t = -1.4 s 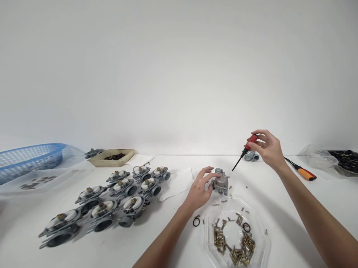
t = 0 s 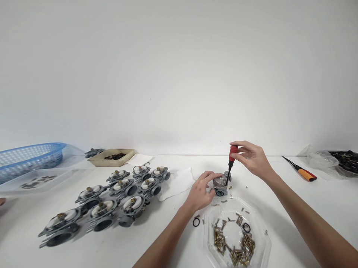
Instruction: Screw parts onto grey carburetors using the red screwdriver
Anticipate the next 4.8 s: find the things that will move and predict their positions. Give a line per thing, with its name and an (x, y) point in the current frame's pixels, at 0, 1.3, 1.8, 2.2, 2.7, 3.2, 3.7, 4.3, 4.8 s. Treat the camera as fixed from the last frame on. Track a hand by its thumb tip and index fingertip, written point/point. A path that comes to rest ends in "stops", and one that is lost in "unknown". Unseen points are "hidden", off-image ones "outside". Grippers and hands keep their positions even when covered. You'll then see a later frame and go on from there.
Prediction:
left hand: (212, 189)/(223, 176) (225, 187)/(224, 175) stops

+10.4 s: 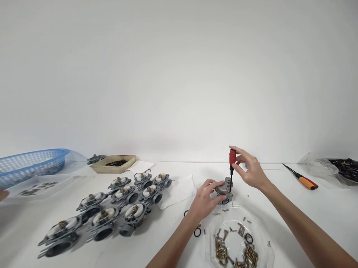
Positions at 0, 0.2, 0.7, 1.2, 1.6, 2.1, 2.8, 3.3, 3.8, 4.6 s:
right hand: (234, 164)/(229, 148) (232, 165)/(228, 150) (231, 165)/(227, 151) (232, 164)/(227, 150) (232, 164)/(227, 149) (231, 164)/(229, 150) (233, 164)/(230, 145) (232, 162)/(234, 152) (233, 162)/(238, 155) (236, 162)/(233, 155)

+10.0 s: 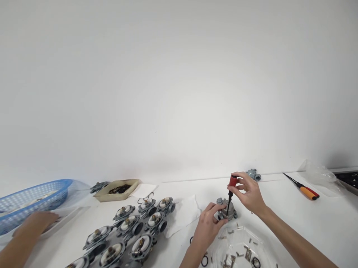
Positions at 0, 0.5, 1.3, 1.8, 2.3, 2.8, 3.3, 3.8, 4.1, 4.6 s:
right hand: (230, 186)/(231, 176) (235, 184)/(229, 174) (228, 191)/(225, 181) (227, 190)/(227, 179) (228, 192)/(224, 180) (231, 189)/(226, 180) (229, 189)/(230, 179) (229, 193)/(228, 181) stops

